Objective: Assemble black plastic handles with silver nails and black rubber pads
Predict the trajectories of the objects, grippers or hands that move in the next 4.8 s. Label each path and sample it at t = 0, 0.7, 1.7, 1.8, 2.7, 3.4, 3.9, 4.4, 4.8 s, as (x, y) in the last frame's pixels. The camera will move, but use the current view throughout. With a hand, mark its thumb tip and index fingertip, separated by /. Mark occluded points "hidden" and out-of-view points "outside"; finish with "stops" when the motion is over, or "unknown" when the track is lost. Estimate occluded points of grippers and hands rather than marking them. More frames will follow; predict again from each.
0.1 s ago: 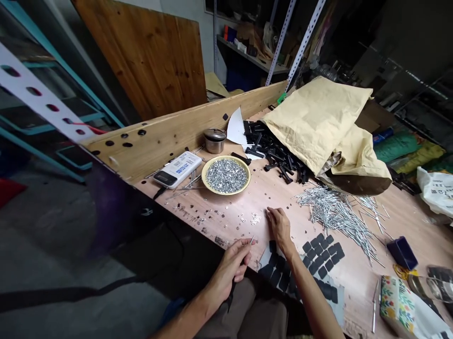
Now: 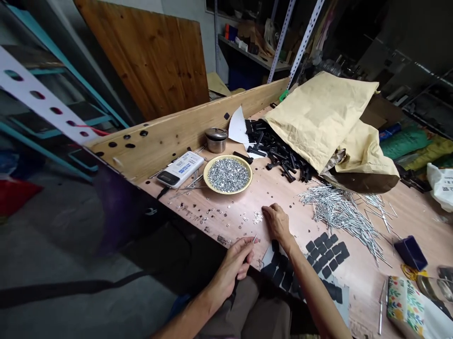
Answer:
black plastic handle with nail: (243, 261) (260, 247) (270, 251) (273, 251) (274, 267) (275, 259) (262, 255) (294, 275) (368, 296)
left hand: (256, 241)/(254, 241) (272, 240)/(272, 238) (281, 253)/(279, 246) (283, 256)/(281, 248) (285, 269)/(284, 269) (277, 262)/(284, 261) (272, 254)/(273, 254) (307, 260)/(302, 255) (305, 268)/(296, 251)
right hand: (263, 210)/(259, 209) (273, 230)/(278, 229) (284, 248)/(277, 245) (286, 250)/(278, 249) (289, 265)/(280, 263) (294, 252)/(285, 253) (285, 246)/(280, 253) (299, 263)/(291, 268) (347, 264)/(342, 268)

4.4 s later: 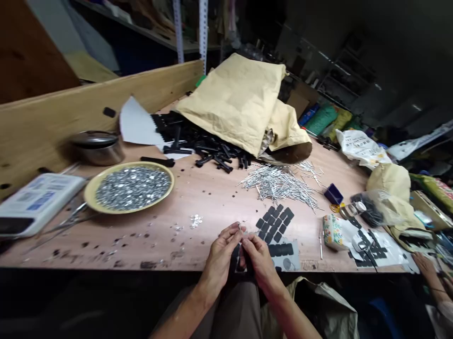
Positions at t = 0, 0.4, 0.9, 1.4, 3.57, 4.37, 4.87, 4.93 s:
black plastic handle with nail: (240, 250) (310, 235) (304, 236) (305, 233) hidden hidden hidden hidden
bunch of black plastic handles: hidden hidden hidden hidden (232, 172) (244, 219) (254, 212) (251, 207)
left hand: (247, 231)/(248, 230) (253, 239)/(247, 229) (233, 241)/(228, 230) (234, 241)/(230, 230) unknown
right hand: (242, 238)/(239, 245) (293, 220)/(291, 224) (283, 228)/(283, 236) (288, 222)/(286, 229) (237, 179)/(233, 176) (260, 215)/(259, 211) (249, 218)/(256, 220) (246, 218)/(254, 220)

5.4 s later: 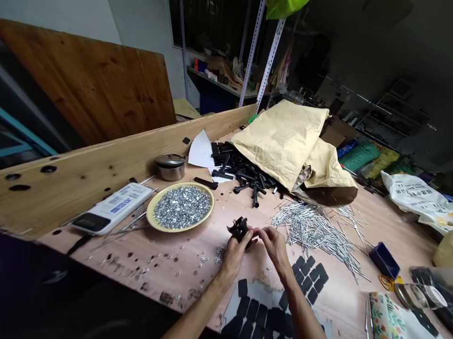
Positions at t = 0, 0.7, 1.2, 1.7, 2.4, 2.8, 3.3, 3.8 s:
bunch of black plastic handles: (240, 232) (255, 231) (244, 221) (236, 220) (244, 222) (243, 250) (248, 264) (253, 272)
left hand: (252, 229)/(254, 228) (252, 230)/(258, 217) (254, 219)/(252, 217) (250, 217)/(246, 216) (259, 221)/(256, 219) (263, 256)/(259, 250) (266, 280)/(261, 270) (265, 281)/(260, 266)
right hand: (256, 232)/(254, 241) (266, 227)/(263, 216) (261, 189)/(261, 191) (250, 222)/(249, 225) (265, 212)/(264, 209) (261, 262)/(258, 247) (290, 245)/(286, 245) (300, 272)/(298, 258)

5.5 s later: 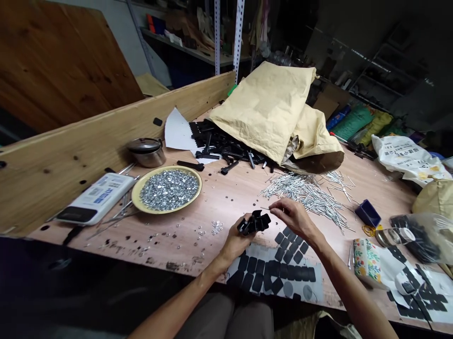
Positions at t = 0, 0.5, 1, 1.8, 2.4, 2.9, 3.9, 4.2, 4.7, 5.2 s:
bunch of black plastic handles: (254, 223) (262, 234) (207, 210) (221, 219) (237, 213) (253, 221) (258, 222) (259, 222) (255, 217) (272, 214)
left hand: (258, 228)/(258, 221) (261, 238)/(264, 228) (224, 213)/(218, 201) (234, 226)/(233, 219) (249, 223)/(245, 223) (258, 234)/(259, 227) unknown
right hand: (271, 207)/(269, 209) (267, 222)/(261, 209) (238, 218)/(235, 220) unknown

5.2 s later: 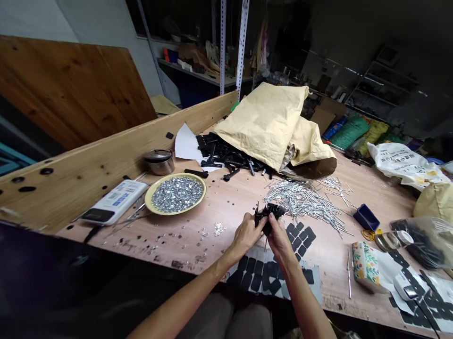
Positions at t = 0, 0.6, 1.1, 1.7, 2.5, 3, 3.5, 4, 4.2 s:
bunch of black plastic handles: (269, 215) (278, 216) (277, 226) (264, 216) (251, 198) (253, 194) (248, 196) (243, 198) (243, 198)
black plastic handle: hidden hidden hidden hidden hidden hidden (228, 201) (200, 234) (218, 231)
left hand: (265, 217)/(264, 217) (269, 214)/(268, 211) (263, 211)/(255, 217) (258, 205)/(263, 208) (253, 197)/(248, 196) (253, 195)/(251, 199) (228, 197)/(233, 203) (200, 231)/(206, 237) (222, 233)/(225, 235)
right hand: (271, 213)/(262, 212) (282, 219)/(283, 220) (286, 223)/(289, 226) (269, 216)/(272, 219) unknown

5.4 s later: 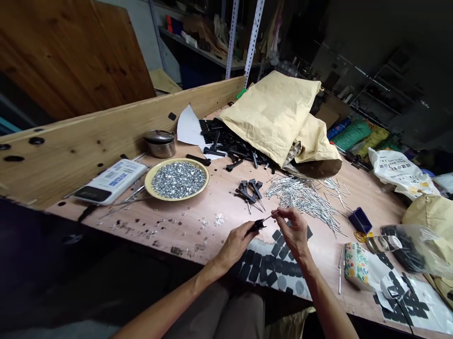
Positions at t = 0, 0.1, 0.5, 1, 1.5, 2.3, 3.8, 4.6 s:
black plastic handle: (255, 228) (254, 228) (258, 230) (247, 233) (233, 229) (232, 220) (194, 246) (221, 245)
silver nail: (268, 218) (268, 218) (268, 223) hidden hidden hidden (206, 228) (234, 230)
left hand: (259, 231)/(262, 230) (258, 231)/(260, 231) (258, 234)/(262, 232) (259, 228)/(247, 238) (245, 219)/(233, 234) (248, 209)/(235, 225) (209, 229)/(215, 225) (235, 235)/(238, 230)
right hand: (275, 214)/(278, 213) (274, 216)/(277, 215) (271, 221)/(272, 222) (282, 227)/(278, 224) (274, 227)/(271, 226) (267, 229)/(264, 229) (230, 217)/(223, 222) (239, 225)/(246, 221)

